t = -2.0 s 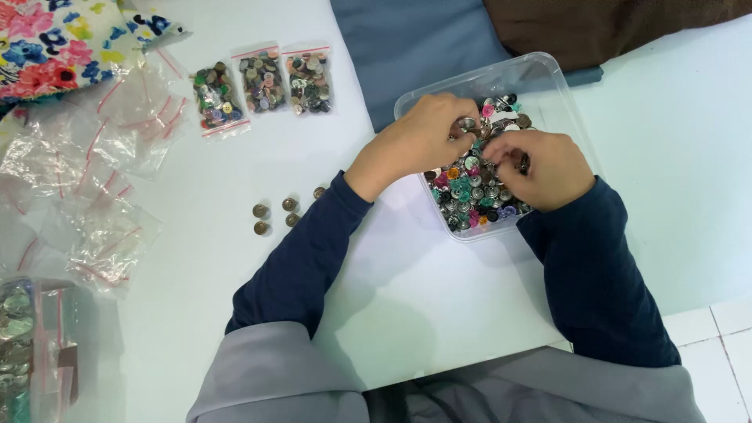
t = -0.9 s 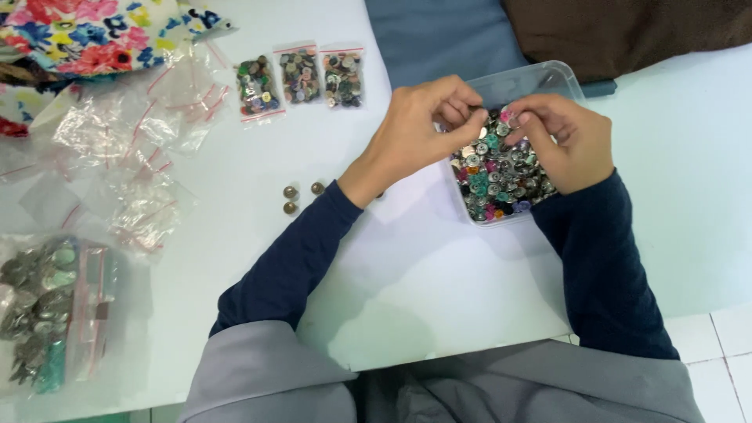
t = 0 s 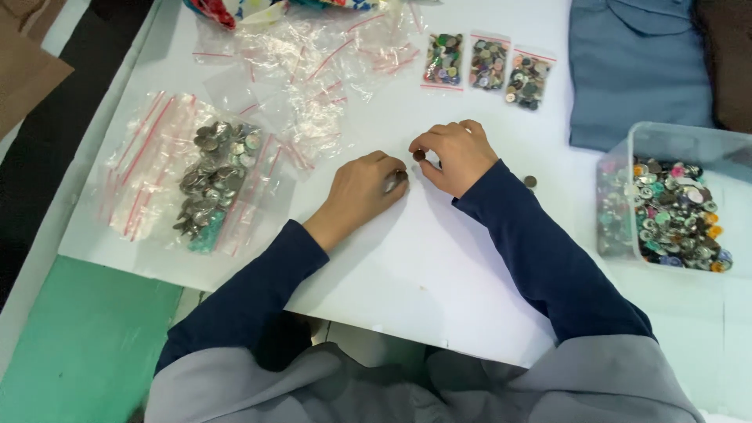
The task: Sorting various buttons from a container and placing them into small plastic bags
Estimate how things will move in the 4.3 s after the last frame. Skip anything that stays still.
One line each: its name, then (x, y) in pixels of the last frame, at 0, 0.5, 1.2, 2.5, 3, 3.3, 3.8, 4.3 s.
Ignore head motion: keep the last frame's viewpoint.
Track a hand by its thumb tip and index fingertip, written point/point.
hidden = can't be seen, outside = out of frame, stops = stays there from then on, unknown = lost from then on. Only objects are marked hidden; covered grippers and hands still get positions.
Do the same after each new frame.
small clear zip bag with red seal: hidden hidden hidden (443, 152) (447, 152) (435, 144) (424, 155) (421, 157)
left hand: (404, 185)/(401, 171) (406, 180)/(399, 170) (368, 161)/(377, 140) (455, 163)/(455, 164) (451, 136)/(469, 145) (438, 126)/(460, 138) (433, 133)/(446, 141) (430, 137)/(441, 149)
right hand: (426, 163)/(419, 155) (421, 170)/(413, 157) (425, 162)/(420, 146) (457, 151)/(449, 118) (465, 137)/(461, 131) (458, 136)/(456, 112) (448, 134)/(448, 130) (444, 144)/(444, 134)

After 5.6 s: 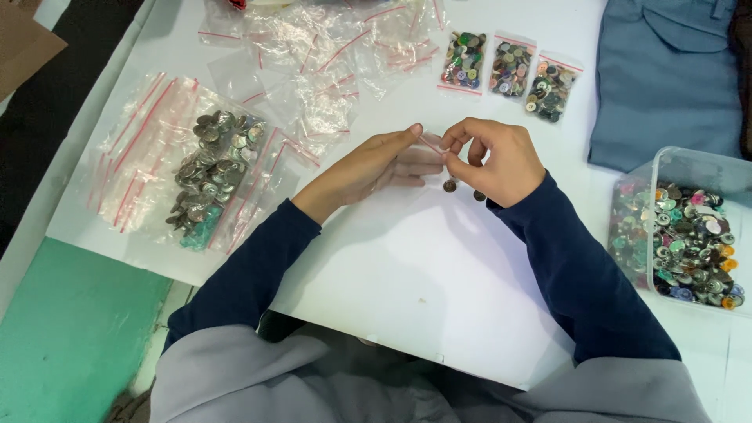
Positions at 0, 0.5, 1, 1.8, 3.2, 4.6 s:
small clear zip bag with red seal: (416, 160) (411, 162) (408, 163) (402, 158) (425, 173) (447, 176)
round bronze button: hidden hidden hidden (454, 170) (475, 134) hidden
round bronze button: (455, 187) (455, 187) (455, 187) (455, 187) (461, 140) hidden
left hand: (422, 123)/(441, 144) (420, 126)/(436, 151) (422, 124)/(437, 143) (405, 113)/(437, 137) (429, 139)/(460, 145) (450, 131)/(485, 149)
right hand: (450, 156)/(449, 150) (447, 164)/(438, 152) (437, 156)/(430, 135) (468, 130)/(460, 118) (465, 143)/(462, 129) (477, 149)/(474, 140)

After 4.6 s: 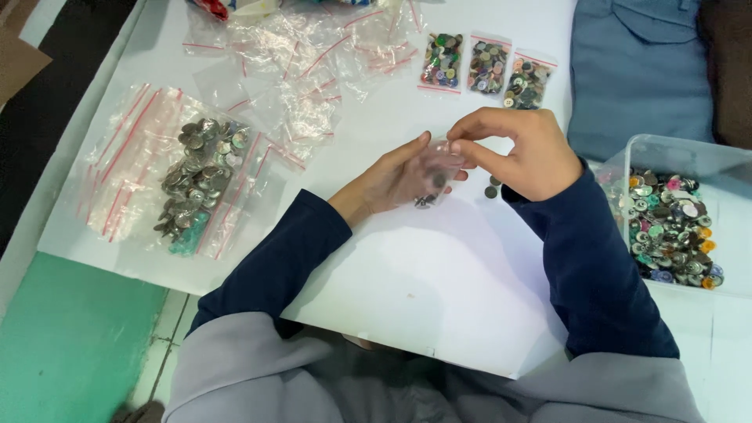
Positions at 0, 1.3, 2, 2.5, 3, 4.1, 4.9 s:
small clear zip bag with red seal: (428, 174) (456, 169) (462, 179) (445, 156) (498, 137) (470, 132) (472, 143)
round bronze button: hidden (521, 202) (507, 145) hidden hidden hidden hidden
left hand: (429, 130)/(465, 146) (453, 125)/(490, 145) (466, 141)/(496, 162) (426, 111)/(469, 120) (479, 164)/(471, 129) (474, 163)/(468, 149) (470, 148)/(473, 148)
right hand: (454, 145)/(450, 137) (521, 167)/(516, 145) (500, 149)/(506, 137) (484, 149)/(501, 122) (490, 148)/(491, 143) (474, 171)/(476, 145) (487, 155)/(484, 149)

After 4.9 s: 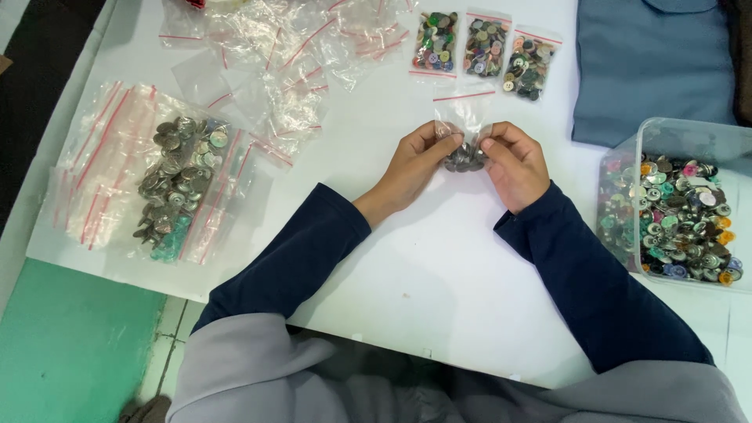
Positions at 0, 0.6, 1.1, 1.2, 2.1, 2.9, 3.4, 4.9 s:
small clear zip bag with red seal: (464, 130) (473, 130) (477, 131) (477, 131) (451, 161) (453, 173) (366, 194) (158, 200)
left hand: (461, 136)/(465, 136) (474, 148)/(471, 135) (467, 144)/(466, 133) (466, 142)/(465, 133) (452, 132)/(457, 128) (450, 145)/(449, 152) (342, 180)/(345, 185) (149, 228)/(119, 226)
right hand: (481, 143)/(478, 137) (478, 147)/(477, 139) (476, 146)/(473, 141) (475, 145)/(472, 140) (447, 164)/(458, 152) (484, 140)/(473, 153) (381, 205)/(378, 191) (151, 180)/(130, 178)

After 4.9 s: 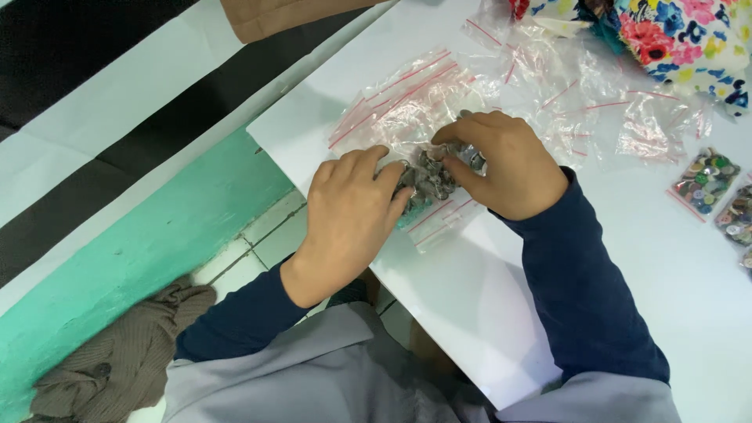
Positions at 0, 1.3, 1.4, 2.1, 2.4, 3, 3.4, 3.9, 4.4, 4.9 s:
small clear zip bag with red seal: (432, 172) (395, 180) stops
left hand: (406, 188)/(394, 175) (532, 272)/(538, 251) (535, 274)/(543, 253) (632, 321)/(646, 298) outside outside outside outside outside outside
right hand: (449, 155)/(436, 143) (543, 244)/(545, 239) (546, 252)/(547, 243) (644, 318)/(666, 300) outside outside outside outside outside outside

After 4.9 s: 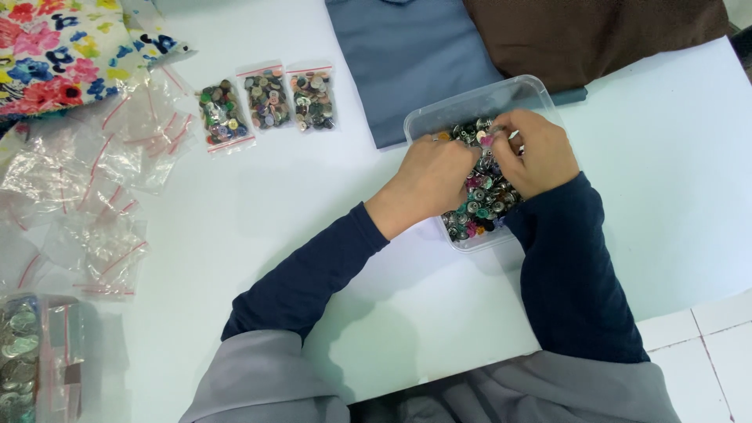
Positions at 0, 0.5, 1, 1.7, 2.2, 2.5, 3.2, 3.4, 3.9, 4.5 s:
small teal button: hidden (393, 136) (293, 203) (326, 211) (328, 211) (329, 211) (329, 211) (329, 211) (329, 211) hidden
small teal button: hidden hidden hidden hidden hidden hidden hidden hidden (493, 142) (321, 238)
left hand: (456, 182)/(460, 175) (401, 145)/(400, 132) (302, 210)/(288, 202) (336, 214)/(320, 203) (344, 215)/(330, 193) (435, 206)/(426, 190) (456, 200)/(458, 204) (454, 198)/(453, 199) (472, 168)/(483, 162) (285, 219)/(287, 207)
right hand: (495, 131)/(492, 128) (506, 145)/(491, 128) (350, 221)/(341, 208) (354, 208)/(345, 196) (359, 220)/(343, 206) (480, 173)/(465, 166) (469, 206)/(481, 195) (475, 208)/(475, 190) (492, 147)/(488, 134) (323, 240)/(317, 233)

